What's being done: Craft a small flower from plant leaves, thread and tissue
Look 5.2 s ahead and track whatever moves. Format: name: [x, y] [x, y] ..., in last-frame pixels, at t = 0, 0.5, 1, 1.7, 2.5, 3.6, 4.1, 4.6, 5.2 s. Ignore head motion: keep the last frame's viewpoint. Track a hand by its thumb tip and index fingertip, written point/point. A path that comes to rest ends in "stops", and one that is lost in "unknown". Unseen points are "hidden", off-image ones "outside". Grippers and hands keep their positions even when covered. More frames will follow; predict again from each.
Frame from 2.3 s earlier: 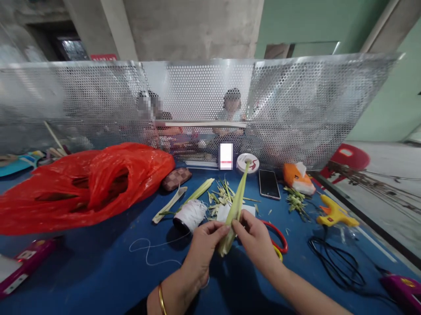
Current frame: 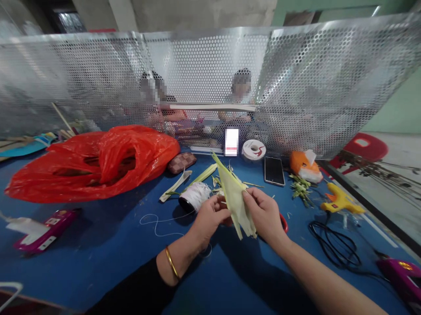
broad pale green husk leaf: [235, 199] [234, 190] [235, 189] [234, 196] [230, 205] [226, 200] [226, 198] [224, 197] [222, 216]
thin husk strip: hidden hidden hidden hidden hidden [239, 232] [241, 232] [254, 226] [237, 247]
left hand: [236, 213]/[232, 204] [236, 207]/[232, 206] [233, 206]/[230, 205] [231, 209]/[233, 209] [233, 198]/[235, 196] [236, 203]/[230, 199] [232, 200]/[225, 199] [230, 198]/[224, 197] [235, 201]/[233, 202]
right hand: [243, 192]/[243, 203] [235, 203]/[237, 205] [239, 204]/[241, 205] [238, 205]/[241, 209] [227, 208]/[228, 212] [232, 206]/[233, 205] [232, 208]/[237, 208] [240, 205]/[242, 206] [233, 200]/[234, 206]

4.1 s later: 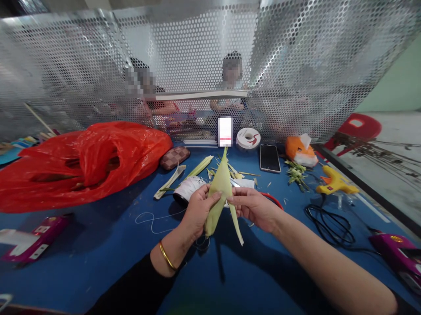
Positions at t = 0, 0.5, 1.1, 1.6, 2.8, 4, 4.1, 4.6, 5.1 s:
broad pale green husk leaf: [220, 191] [218, 190] [216, 210] [216, 209] [217, 216] [216, 213] [215, 211] [231, 183] [226, 183]
thin husk strip: [236, 224] [249, 217] [233, 239] [256, 246] [257, 221] [253, 201] [265, 187] stops
left hand: [226, 192]/[219, 191] [223, 190]/[218, 189] [228, 193]/[227, 194] [229, 195]/[222, 197] [233, 199]/[228, 199] [226, 192]/[222, 193] [225, 190]/[219, 193] [237, 204]/[233, 202] [232, 197]/[226, 198]
right hand: [226, 200]/[231, 200] [233, 197]/[236, 198] [226, 192]/[229, 198] [228, 199]/[232, 200] [233, 186]/[239, 191] [226, 203]/[229, 206] [217, 219]/[223, 222] [231, 188]/[237, 193] [224, 202]/[229, 203]

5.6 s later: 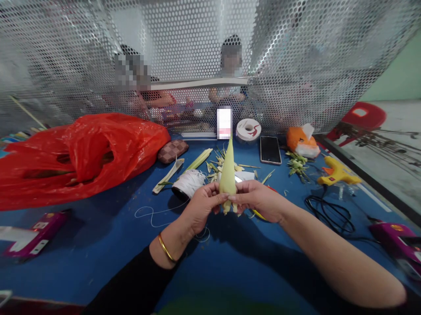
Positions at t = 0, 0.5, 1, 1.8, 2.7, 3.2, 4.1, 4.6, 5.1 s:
broad pale green husk leaf: [228, 177] [227, 176] [228, 178] [228, 180] [228, 176] [226, 185] [224, 192] [214, 195] [217, 211]
thin husk strip: hidden hidden hidden hidden [243, 197] [237, 211] [243, 221] [260, 221] [255, 234]
left hand: [234, 194]/[227, 194] [231, 192]/[226, 192] [234, 194]/[227, 194] [234, 195]/[229, 197] [233, 194]/[228, 193] [229, 189]/[232, 192] [230, 189]/[230, 193] [222, 182]/[218, 190] [227, 187]/[232, 196]
right hand: [227, 199]/[226, 200] [225, 198]/[227, 199] [226, 201]/[226, 202] [228, 200]/[227, 204] [233, 188]/[236, 196] [226, 192]/[227, 195] [224, 190]/[228, 198] [233, 189]/[238, 199] [224, 192]/[226, 198]

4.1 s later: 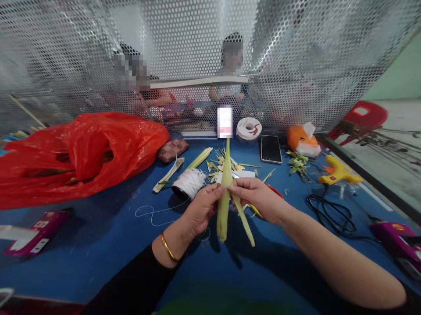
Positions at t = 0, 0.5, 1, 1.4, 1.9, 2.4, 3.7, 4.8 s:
broad pale green husk leaf: [225, 191] [215, 194] [217, 210] [214, 204] [213, 207] [214, 208] [234, 180] [223, 166]
thin husk strip: [244, 220] [262, 221] [256, 233] [263, 225] [283, 204] [272, 175] [263, 177] [263, 177]
left hand: [231, 188]/[230, 192] [222, 181]/[218, 189] [228, 186]/[232, 195] [223, 182]/[217, 188] [221, 181]/[215, 186] [220, 181]/[216, 185] [236, 196]/[233, 197] [231, 189]/[225, 189]
right hand: [224, 189]/[229, 197] [233, 188]/[238, 198] [224, 192]/[227, 197] [235, 183]/[242, 192] [261, 165]/[267, 172] [261, 152]/[266, 162] [233, 178]/[240, 187] [226, 194]/[231, 193]

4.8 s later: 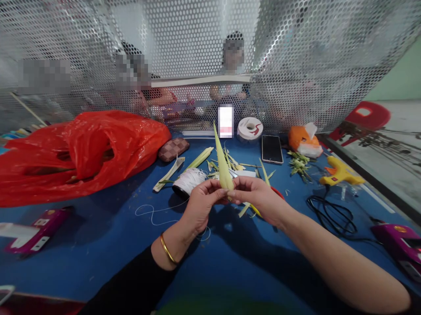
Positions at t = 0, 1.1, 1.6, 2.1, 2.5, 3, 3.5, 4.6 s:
broad pale green husk leaf: [224, 166] [226, 173] [224, 170] [227, 173] [222, 177] [223, 179] [231, 188] [239, 193]
tapered husk strip: hidden hidden hidden hidden hidden [230, 210] [231, 217] [231, 231]
left hand: [232, 189]/[226, 189] [233, 191]/[228, 194] [233, 191]/[227, 194] [232, 193]/[225, 195] [226, 183]/[224, 186] [233, 190]/[229, 191] [235, 199]/[230, 198] [234, 192]/[235, 197]
right hand: [227, 194]/[231, 193] [227, 195]/[228, 196] [230, 192]/[231, 195] [237, 184]/[241, 191] [227, 197]/[228, 202] [227, 190]/[229, 195] [230, 183]/[230, 192] [236, 195]/[236, 201]

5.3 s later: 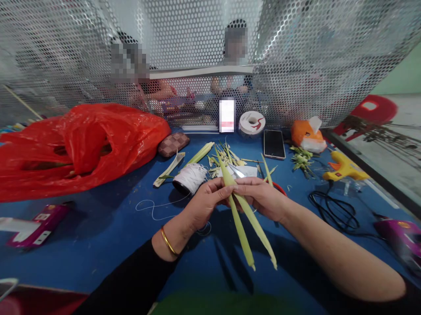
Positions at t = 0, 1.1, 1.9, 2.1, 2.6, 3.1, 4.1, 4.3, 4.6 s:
broad pale green husk leaf: [247, 208] [265, 200] [297, 164] [281, 173] [247, 196] [232, 181] [229, 185] stops
tapered husk strip: [241, 230] [222, 240] [240, 223] [235, 211] [241, 216] stops
left hand: [237, 188]/[234, 192] [231, 189]/[223, 198] [230, 182]/[222, 193] [230, 180]/[222, 187] [249, 201]/[244, 202] [233, 183]/[230, 186] [232, 183]/[229, 188] stops
right hand: [231, 187]/[229, 194] [245, 171]/[258, 185] [291, 138]/[297, 150] [271, 149]/[275, 161] [242, 167]/[244, 178] [229, 190]/[233, 191] [229, 184]/[233, 188] stops

